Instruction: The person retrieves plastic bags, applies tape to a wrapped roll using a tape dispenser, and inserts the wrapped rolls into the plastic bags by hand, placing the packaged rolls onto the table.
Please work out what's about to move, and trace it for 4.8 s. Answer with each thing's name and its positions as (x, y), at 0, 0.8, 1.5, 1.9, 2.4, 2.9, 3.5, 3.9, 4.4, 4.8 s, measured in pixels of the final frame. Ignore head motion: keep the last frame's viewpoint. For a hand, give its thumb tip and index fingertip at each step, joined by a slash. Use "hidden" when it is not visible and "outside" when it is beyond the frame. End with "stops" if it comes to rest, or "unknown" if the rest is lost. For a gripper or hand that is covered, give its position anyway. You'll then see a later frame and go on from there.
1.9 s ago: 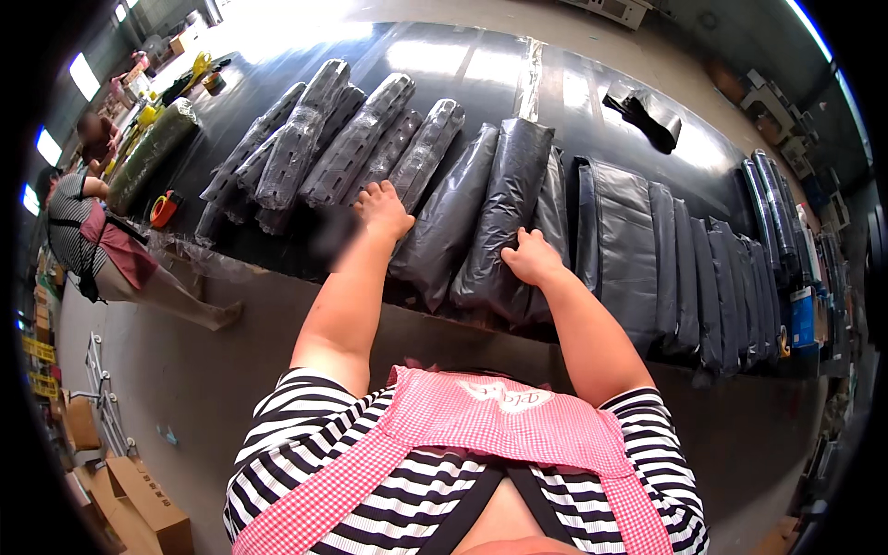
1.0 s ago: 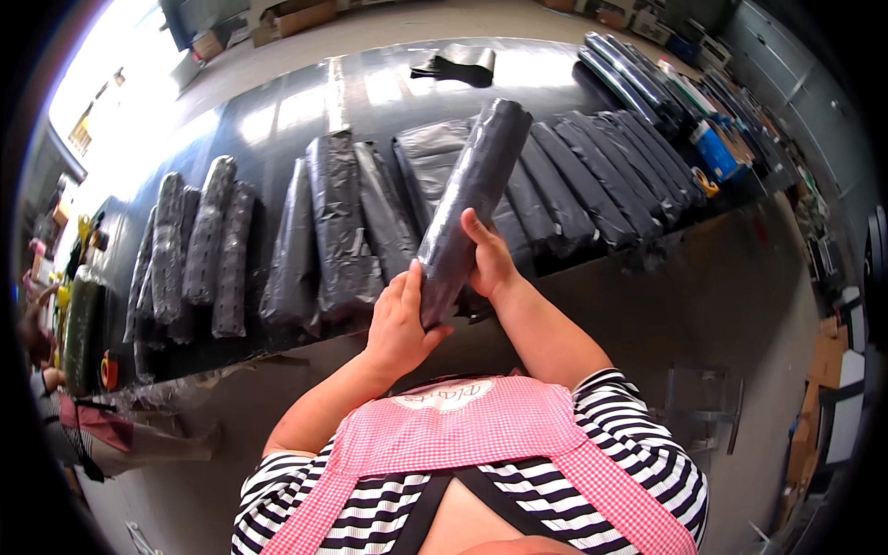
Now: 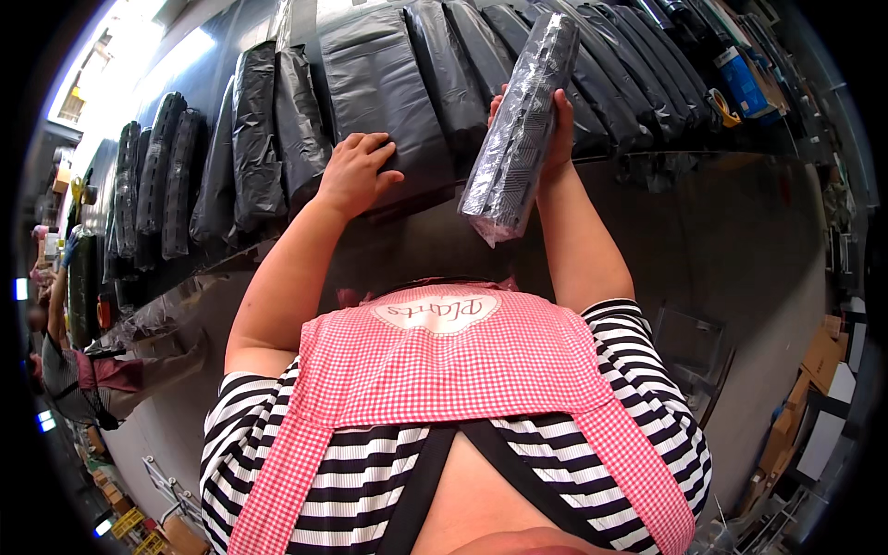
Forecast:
gray roll in clear wrap: (519, 128) (543, 165) (515, 219) (472, 214) (454, 200) (402, 185) hidden hidden hidden hidden
dark gray plastic mailer bag: (384, 108) (384, 108) (384, 108) (382, 82) (368, 63) (360, 41) (383, 133) (375, 91) (372, 128) (373, 122)
left hand: (396, 174)/(391, 145) (391, 183)/(389, 154) (407, 172)/(403, 126) (408, 153)/(407, 144) (379, 121)/(383, 114) (352, 97)/(353, 90) (381, 271)/(376, 265) (378, 221)/(374, 208) (345, 246)/(335, 248) (403, 245)/(407, 238)
right hand: (571, 90)/(507, 92) (550, 227)/(521, 177) (535, 279)/(515, 234) (504, 279)/(491, 232) (458, 220)/(474, 197) (426, 106)/(439, 98) (450, 277)/(444, 262) (417, 232)/(424, 236) (414, 252)/(415, 260) (415, 250)/(415, 257)

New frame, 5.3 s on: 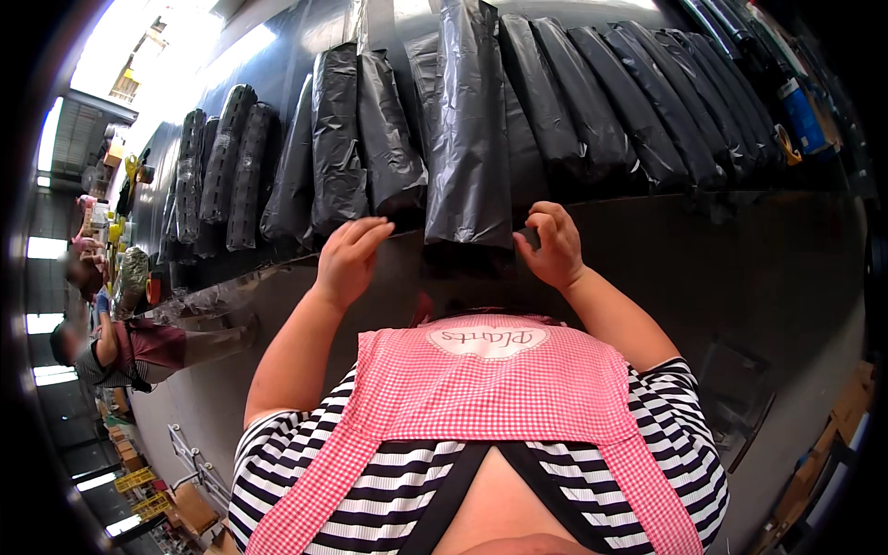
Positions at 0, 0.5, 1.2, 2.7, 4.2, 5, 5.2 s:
gray roll in clear wrap: (226, 153) (226, 153) (226, 153) (226, 153) (226, 153) (225, 165) (269, 191)
dark gray plastic mailer bag: (468, 128) (462, 123) (464, 96) (469, 108) (353, 96) (268, 185) (268, 185)
roll packed in dark gray bag: (290, 164) (290, 164) (290, 164) (290, 164) (308, 159) stops
left hand: (373, 246)/(390, 228) (397, 295)/(395, 285) (427, 197)/(429, 191) (448, 164)/(435, 160) (341, 195)/(303, 163) (230, 218)/(216, 192) (281, 301)/(257, 257)
right hand: (524, 233)/(530, 223) (510, 212)/(505, 206) (505, 195)/(502, 198) (488, 122)/(507, 111) (364, 112)/(378, 78) (251, 177)/(276, 139) (247, 150)/(257, 127)

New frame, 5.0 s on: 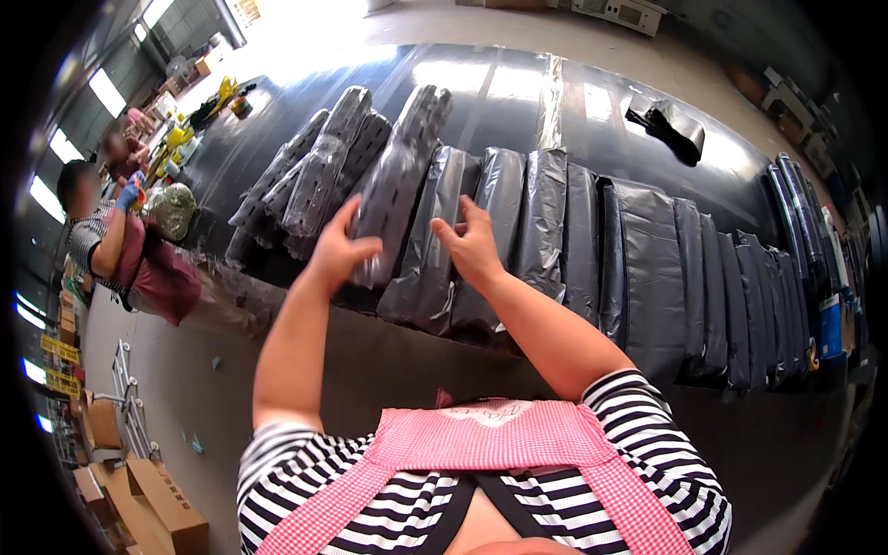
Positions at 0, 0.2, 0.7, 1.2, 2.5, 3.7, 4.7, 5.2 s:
gray roll in clear wrap: (395, 183) (494, 276) (623, 309) (701, 409) (698, 428) (659, 402) (617, 369) (613, 363)
dark gray plastic mailer bag: (648, 271) (648, 271) (648, 271) (648, 271) (668, 304) (675, 264) (659, 228) (666, 279)
left hand: (380, 248)/(366, 203) (434, 386)/(421, 324) (545, 422)/(565, 364) (625, 372)/(636, 364) (620, 365)/(624, 359) (643, 310)/(642, 308) (620, 268)/(618, 265) (598, 338)/(599, 333)
right hand: (433, 223)/(466, 196) (538, 239)/(513, 198) (598, 380)/(643, 307) (713, 425)/(690, 411) (703, 461)/(698, 416) (650, 445)/(676, 396) (629, 371)/(657, 340) (634, 366)/(635, 359)

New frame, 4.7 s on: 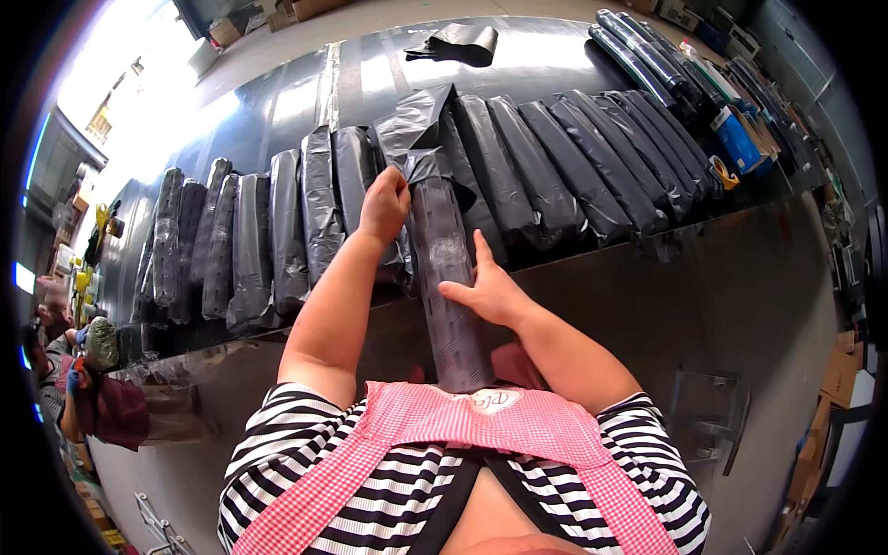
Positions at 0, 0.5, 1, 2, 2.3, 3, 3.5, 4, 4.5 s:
dark gray plastic mailer bag: (415, 135) (421, 173) (429, 180) (438, 221) (441, 214) (435, 181) (434, 188) (423, 183) (404, 182)
left hand: (403, 190)/(398, 189) (408, 262)/(404, 257) (438, 294)/(435, 281) (460, 337)/(465, 330) (366, 409)/(366, 406) (400, 253)/(403, 262) (400, 247)/(397, 270) (417, 249)/(421, 214) (235, 279)/(218, 262)
right hand: (450, 278)/(483, 235) (472, 271)/(472, 264) (460, 303)/(459, 308) (473, 335)/(466, 336) (482, 335)/(474, 323) (468, 277)/(462, 272) (465, 247)/(468, 262) (436, 213)/(469, 198) (432, 212)/(430, 194)

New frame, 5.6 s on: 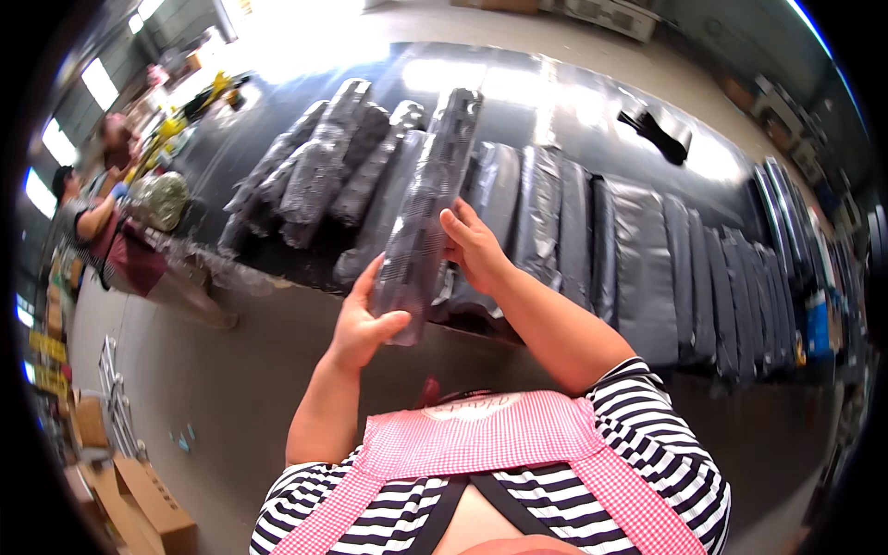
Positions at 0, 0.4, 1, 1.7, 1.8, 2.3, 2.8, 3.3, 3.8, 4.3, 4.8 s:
gray roll in clear wrap: (425, 215) (661, 291) (697, 320) (700, 328) (701, 329) (708, 348) (680, 383) (633, 393) (620, 355) (603, 344) hidden
dark gray plastic mailer bag: (640, 266) (640, 266) (640, 266) (640, 266) (640, 266) (640, 266) (628, 276) (636, 263) (617, 200) (612, 201) (633, 301)
left hand: (410, 319)/(391, 255) (600, 329)/(611, 314) (606, 362)/(618, 348) (611, 367)/(623, 349) (610, 363)/(620, 348) (614, 372)/(622, 355) (607, 356)/(615, 348) (627, 325)/(628, 325) (616, 247)/(615, 244) (604, 245)/(604, 243) (594, 406)/(596, 406)
right hand: (441, 211)/(438, 199) (688, 293)/(648, 275) (729, 315)/(697, 299) (730, 325)/(699, 309) (732, 327)/(702, 311) (735, 356)/(704, 336) (689, 435)/(688, 383) (638, 454)/(665, 404) (634, 363)/(651, 325) (641, 271)/(639, 261) (612, 428)/(603, 417)

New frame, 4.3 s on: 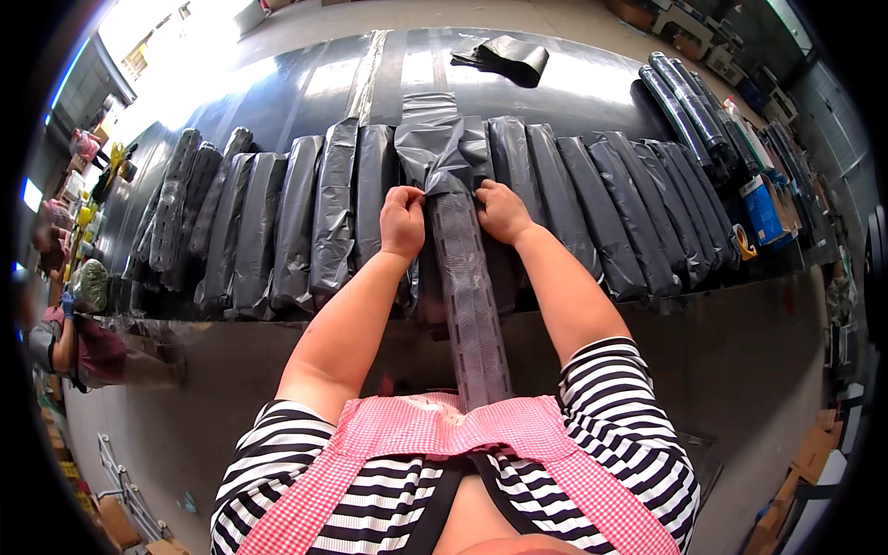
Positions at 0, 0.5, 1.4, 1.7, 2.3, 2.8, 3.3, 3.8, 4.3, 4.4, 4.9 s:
dark gray plastic mailer bag: (434, 147) (463, 245) (452, 224) (449, 221) (448, 209) (457, 206) (459, 198) (478, 175) (490, 194) (450, 189) (248, 200)
left hand: (418, 196)/(418, 194) (443, 370)/(444, 369) (467, 361)/(469, 350) (464, 353)/(471, 349) (412, 298)/(418, 290) (419, 252)/(415, 278) (455, 276)/(472, 253) (474, 274)/(448, 206) (196, 265)/(191, 255) (190, 245)/(180, 232) (191, 236)/(185, 195)
right hand: (482, 209)/(479, 199) (488, 390)/(478, 379) (477, 351)/(473, 361) (480, 354)/(474, 358) (490, 299)/(489, 295) (493, 258)/(487, 281) (475, 270)/(476, 241) (457, 233)/(503, 196) (470, 232)/(481, 198) (411, 236)/(430, 200) (207, 228)/(224, 190)

